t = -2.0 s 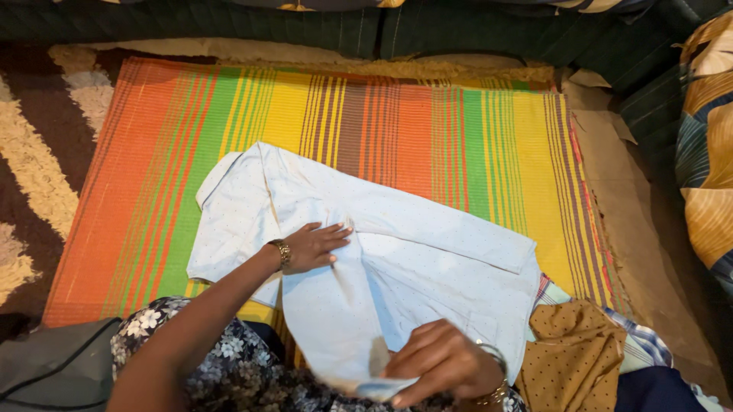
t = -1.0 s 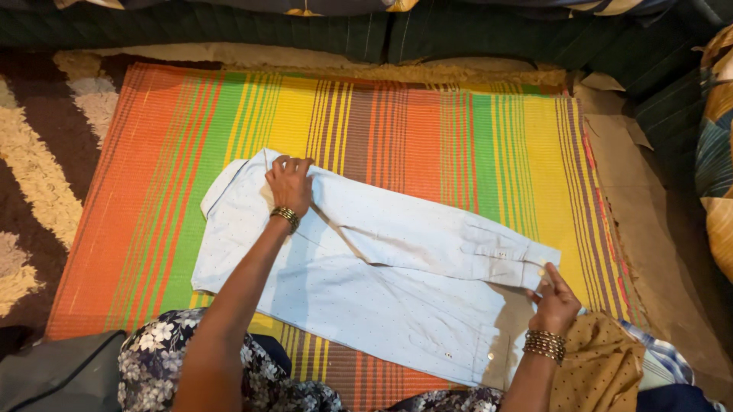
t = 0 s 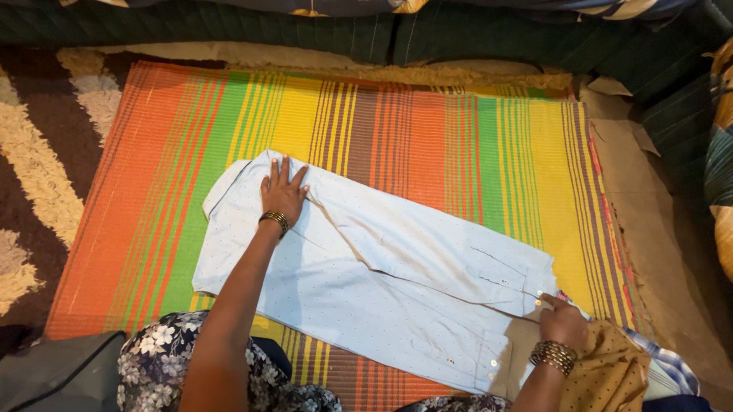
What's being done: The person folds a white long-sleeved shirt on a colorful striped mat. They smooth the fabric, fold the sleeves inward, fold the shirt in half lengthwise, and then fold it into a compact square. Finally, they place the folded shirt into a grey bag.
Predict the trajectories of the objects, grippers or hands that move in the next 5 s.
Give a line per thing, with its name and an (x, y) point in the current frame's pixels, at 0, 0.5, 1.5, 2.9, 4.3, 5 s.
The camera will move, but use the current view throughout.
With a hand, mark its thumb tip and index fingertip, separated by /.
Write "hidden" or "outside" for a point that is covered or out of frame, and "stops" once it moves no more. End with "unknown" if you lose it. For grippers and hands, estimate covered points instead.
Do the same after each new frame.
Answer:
white long-sleeved shirt: (369, 269) (369, 268) (357, 252) (358, 265) (358, 269) (341, 261)
left hand: (308, 187)/(306, 165) (301, 182)/(298, 168) (366, 259)/(369, 253) (367, 270)/(338, 237) (306, 174)/(298, 151) (374, 202)/(342, 178)
right hand: (548, 312)/(547, 296) (550, 291)/(555, 282) (427, 333)/(437, 307) (418, 348)/(431, 323) (357, 276)/(369, 249) (359, 272)/(364, 243)

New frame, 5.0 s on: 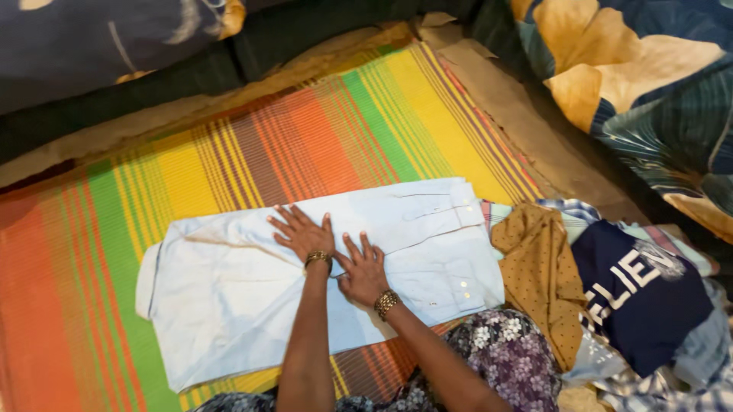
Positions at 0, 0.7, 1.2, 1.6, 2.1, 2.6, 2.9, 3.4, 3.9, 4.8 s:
white long-sleeved shirt: (323, 278) (329, 282) (331, 267) (342, 275) (338, 273) (354, 284) (353, 284) (319, 281) (304, 256) (313, 255)
left hand: (327, 213)/(289, 205) (335, 224)/(297, 209) (320, 276)/(302, 253) (337, 308)/(310, 288) (291, 310)/(282, 289) (192, 343)/(169, 346) (201, 323)/(181, 313) (152, 292)/(140, 280) (228, 314)/(232, 282) (385, 345)/(399, 313)
right hand: (344, 279)/(336, 252) (426, 217)/(439, 195) (418, 284)/(426, 260) (379, 343)/(381, 309) (382, 343)/(382, 312) (371, 378)/(363, 341) (366, 380)/(359, 343) (293, 382)/(291, 336) (335, 362)/(335, 325) (452, 290)/(475, 281)

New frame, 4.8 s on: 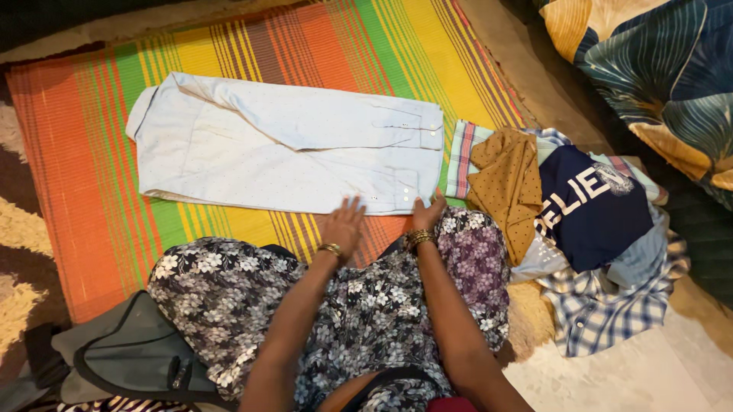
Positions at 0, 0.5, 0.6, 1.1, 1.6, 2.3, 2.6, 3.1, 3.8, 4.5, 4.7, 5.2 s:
left hand: (349, 230)/(364, 204) (381, 239)/(383, 216) (381, 239)/(383, 216) (385, 237)/(387, 214) (341, 180)/(329, 155) (333, 182)/(324, 160) (333, 198)/(321, 176) (352, 209)/(345, 184) (349, 209)/(342, 185) (350, 210)/(344, 185) (355, 212)/(348, 185) (356, 213)/(349, 186)
right hand: (417, 193)/(439, 187) (403, 205)/(413, 203) (406, 202)/(413, 199) (418, 203)/(429, 194) (367, 203)/(386, 178) (371, 206)/(390, 181) (376, 205)/(393, 182) (381, 195)/(401, 174) (431, 161)/(429, 153) (429, 147)/(435, 140) (426, 159)/(441, 154) (417, 190)/(436, 177)

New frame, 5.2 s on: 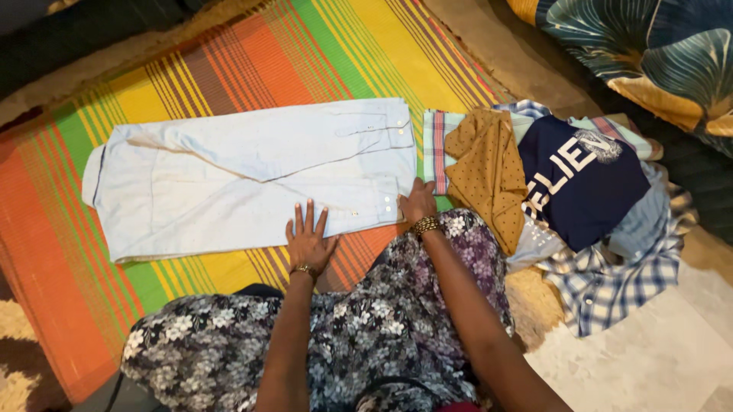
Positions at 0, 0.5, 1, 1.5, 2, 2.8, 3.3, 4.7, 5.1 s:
white long-sleeved shirt: (255, 180) (256, 182) (254, 189) (257, 186) (257, 189) (225, 196) (232, 196) (234, 199) (223, 189)
left hand: (337, 237)/(325, 209) (394, 227)/(380, 196) (381, 220)/(387, 194) (390, 224)/(393, 199) (387, 234)/(392, 205) (301, 233)/(309, 232) (311, 233)/(313, 232) (324, 252)/(312, 255) (351, 233)/(331, 204)
right hand: (400, 198)/(418, 181) (397, 197)/(412, 171) (410, 152)/(418, 143) (402, 156)/(405, 144) (397, 154)/(403, 129) (318, 169)/(316, 153) (312, 145)/(312, 136) (290, 174)/(297, 149) (323, 132)/(321, 116)

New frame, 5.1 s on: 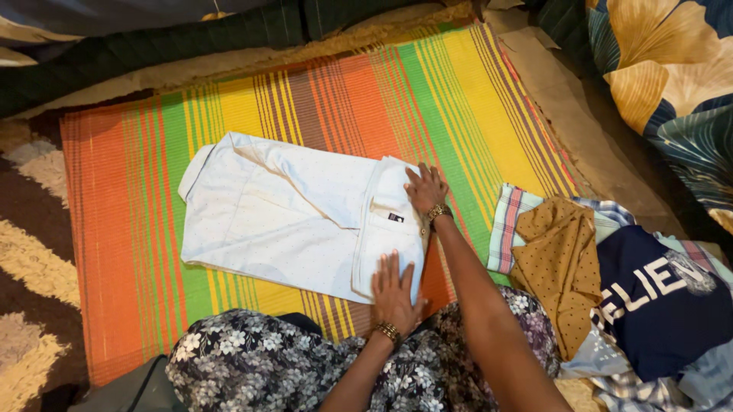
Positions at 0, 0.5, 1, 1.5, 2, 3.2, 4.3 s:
white long-sleeved shirt: (305, 217) (331, 211) (373, 195) (374, 210) stops
left hand: (421, 295)/(408, 260) (406, 301)/(422, 274) (382, 313)/(406, 303) (376, 310)/(383, 296) (388, 283)/(387, 266) (423, 301)/(415, 270) (386, 303)/(374, 275)
right hand: (408, 185)/(409, 170) (447, 192)/(444, 188) (477, 248)/(478, 241) (426, 279)/(424, 268) (429, 284)/(426, 273) (431, 275)/(445, 251) (388, 287)/(394, 257)

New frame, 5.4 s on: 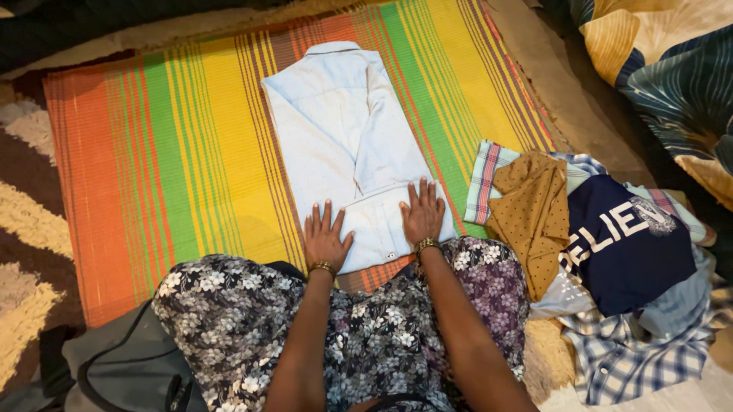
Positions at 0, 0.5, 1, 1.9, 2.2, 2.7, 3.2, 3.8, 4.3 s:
left hand: (352, 231)/(340, 207) (368, 237)/(357, 211) (311, 252)/(326, 229) (307, 249)/(324, 226) (311, 239)/(323, 223) (321, 228)/(312, 229) (310, 228)/(300, 230) (305, 226)/(291, 232) (304, 214)/(293, 220)
right hand: (402, 204)/(412, 183) (375, 223)/(375, 198) (450, 202)/(437, 196) (449, 203)/(432, 196) (437, 195)/(429, 190) (432, 199)/(448, 189) (437, 210)/(453, 210) (430, 211)/(437, 204) (426, 208)/(432, 187)

